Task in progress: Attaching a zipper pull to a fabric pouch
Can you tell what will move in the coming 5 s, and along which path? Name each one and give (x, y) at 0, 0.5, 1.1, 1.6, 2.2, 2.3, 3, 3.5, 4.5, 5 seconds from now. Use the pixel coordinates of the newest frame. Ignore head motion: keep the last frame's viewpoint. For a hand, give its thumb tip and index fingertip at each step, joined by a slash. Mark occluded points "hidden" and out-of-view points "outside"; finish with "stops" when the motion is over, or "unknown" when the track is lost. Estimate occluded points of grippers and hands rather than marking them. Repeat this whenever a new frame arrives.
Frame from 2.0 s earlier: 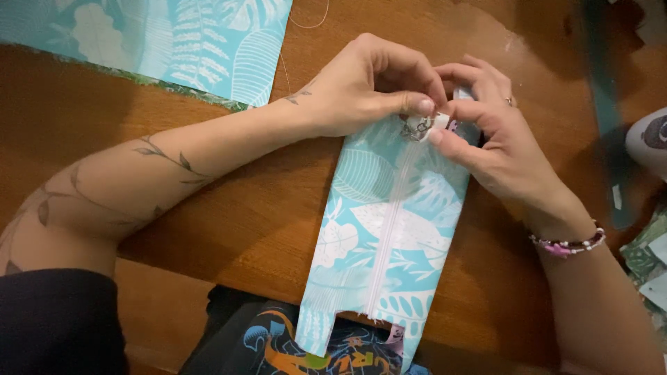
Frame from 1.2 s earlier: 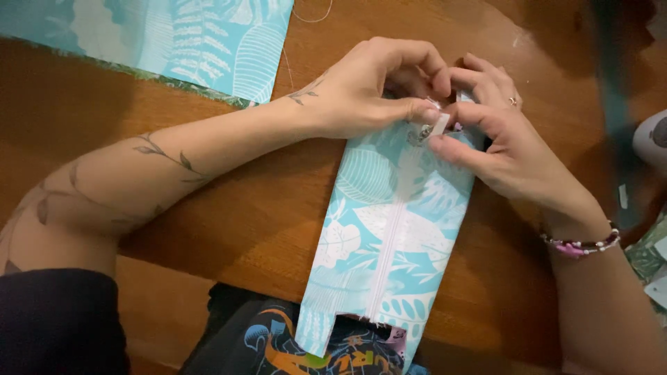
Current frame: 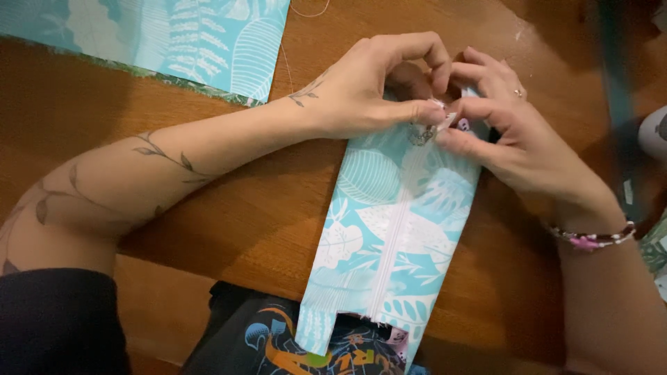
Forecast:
left hand: (449, 116)/(433, 90) (450, 112)/(446, 100) (450, 118)/(452, 112) (457, 118)/(437, 132) (453, 115)/(432, 132) (451, 114)/(431, 130) (453, 116)/(438, 130) (442, 118)/(436, 128) (448, 114)/(432, 132) (451, 132)/(445, 138)
right hand: (441, 141)/(431, 134) (440, 143)/(450, 139) (439, 143)/(448, 139) stops

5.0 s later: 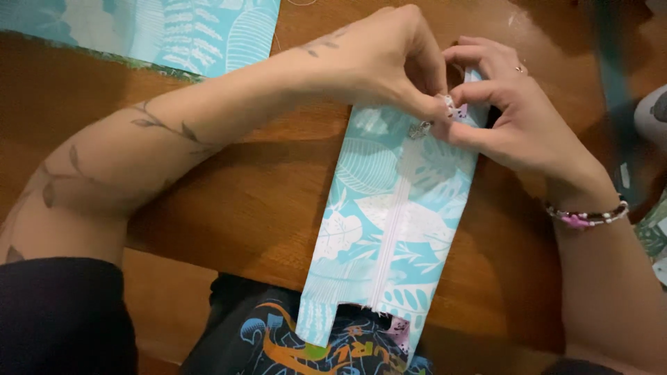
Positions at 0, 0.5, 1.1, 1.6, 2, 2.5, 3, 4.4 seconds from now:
silver zipper pull with charm: (420, 129) (420, 128) (419, 125) (416, 126) (414, 129) (429, 118) (430, 116) (427, 135)
left hand: (448, 118)/(442, 124) (447, 123)/(434, 115) (441, 115)/(431, 110) (427, 111)/(422, 117) (427, 105)/(425, 118) (430, 109)/(425, 113) (432, 108)/(427, 113) (439, 103)/(429, 101)
right hand: (438, 136)/(440, 128) (441, 125)/(435, 120) (443, 103)/(455, 98) (447, 78)/(460, 77) (390, 151)/(432, 132) (442, 135)/(441, 116) (439, 117)/(444, 115) (433, 144)/(437, 144)

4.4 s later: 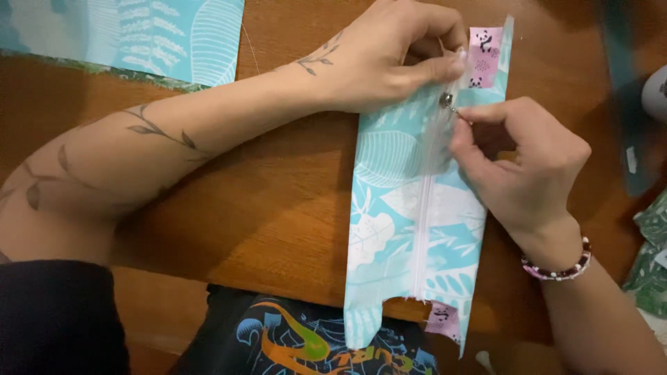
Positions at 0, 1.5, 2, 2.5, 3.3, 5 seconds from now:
turquoise leaf-print zipper pouch: (425, 193) (420, 178) (420, 181) (418, 182) (396, 171) hidden
silver zipper pull with charm: (450, 105) (418, 123) (424, 124) (415, 136) (415, 136) (402, 111)
left hand: (467, 69)/(453, 68) (400, 70)/(413, 62) (396, 216)/(438, 69) (389, 225)/(440, 66) (372, 198)/(401, 89) unknown
right hand: (460, 116)/(466, 116) (428, 143)/(437, 141) (440, 135)/(442, 129) (421, 175)/(438, 137) (423, 141)/(424, 131) (406, 122)/(405, 123)

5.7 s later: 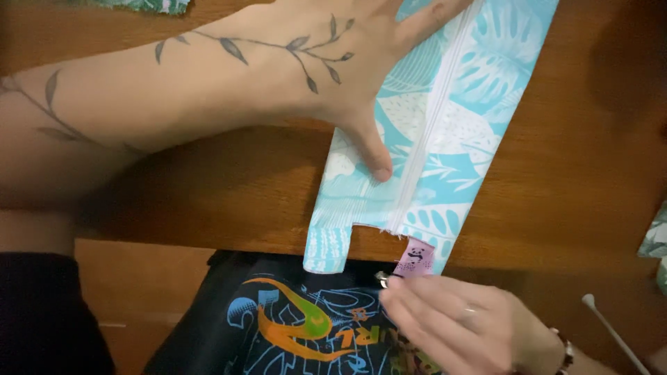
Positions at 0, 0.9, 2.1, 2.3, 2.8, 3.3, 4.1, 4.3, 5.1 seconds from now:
turquoise leaf-print zipper pouch: (434, 109) (440, 106) (432, 107) (430, 105) (428, 108) (430, 111) (426, 119) stops
silver zipper pull with charm: (385, 280) outside outside outside outside outside outside outside outside
left hand: (375, 180)/outside outside outside outside outside outside outside outside outside
right hand: (403, 325)/(387, 300) outside outside outside outside outside outside outside outside

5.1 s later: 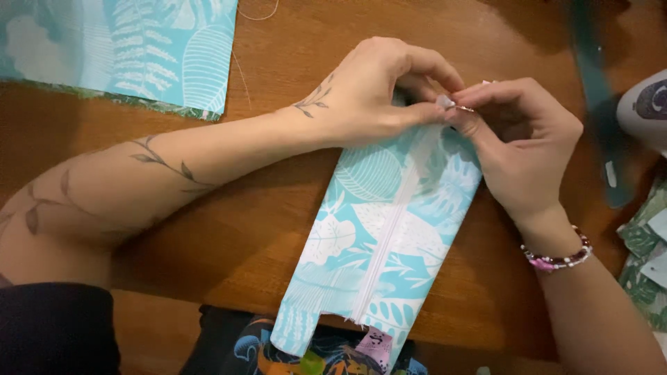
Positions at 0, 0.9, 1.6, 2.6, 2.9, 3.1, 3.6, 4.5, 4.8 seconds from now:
silver zipper pull with charm: (459, 108) (437, 117) (433, 123) (430, 134) (427, 138) (423, 139) (420, 142) stops
left hand: (457, 115)/(461, 103) (454, 99)/(451, 107) (457, 101)/(450, 110) (454, 117)/(450, 112) (456, 122)/(440, 125) (450, 123)/(437, 125) (441, 127)/(432, 124) (435, 122)/(427, 125) (434, 120)/(433, 126)
right hand: (449, 107)/(465, 100) (423, 143)/(431, 134) (440, 135)/(449, 129) (442, 149)/(436, 136) (436, 147)/(427, 140) (432, 145)/(427, 148) (434, 144)/(425, 136) (427, 149)/(422, 140) (430, 149)/(426, 127)

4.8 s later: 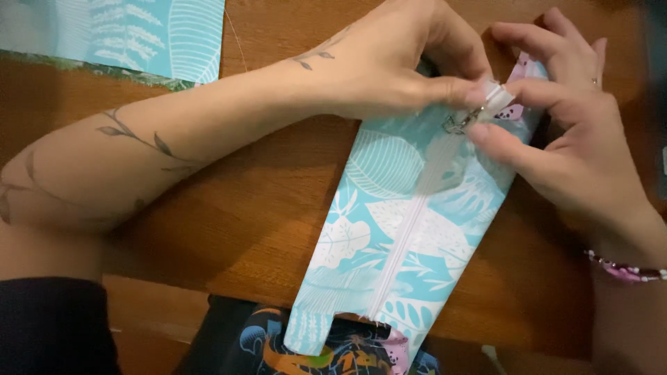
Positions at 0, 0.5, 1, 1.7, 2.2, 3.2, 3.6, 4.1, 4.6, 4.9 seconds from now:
silver zipper pull with charm: (460, 122) (459, 120) (464, 110) (464, 118) (455, 120) (452, 113) (451, 114) (444, 122) stops
left hand: (486, 98)/(483, 105) (494, 87)/(485, 92) (489, 77)/(483, 82) (498, 83)/(485, 98) (487, 96)/(475, 105) (473, 76)/(467, 89) (470, 79)/(464, 87) (467, 109)/(479, 74) (468, 103)/(475, 88) (475, 103)/(471, 90)
right hand: (473, 133)/(469, 105) (481, 114)/(491, 111) (474, 125)/(494, 120) (478, 118)/(482, 116) (467, 114)/(484, 118) (472, 117)/(483, 120) (463, 120)/(475, 114) (460, 112)/(474, 120) (464, 111)/(472, 110) (463, 112)/(479, 118)

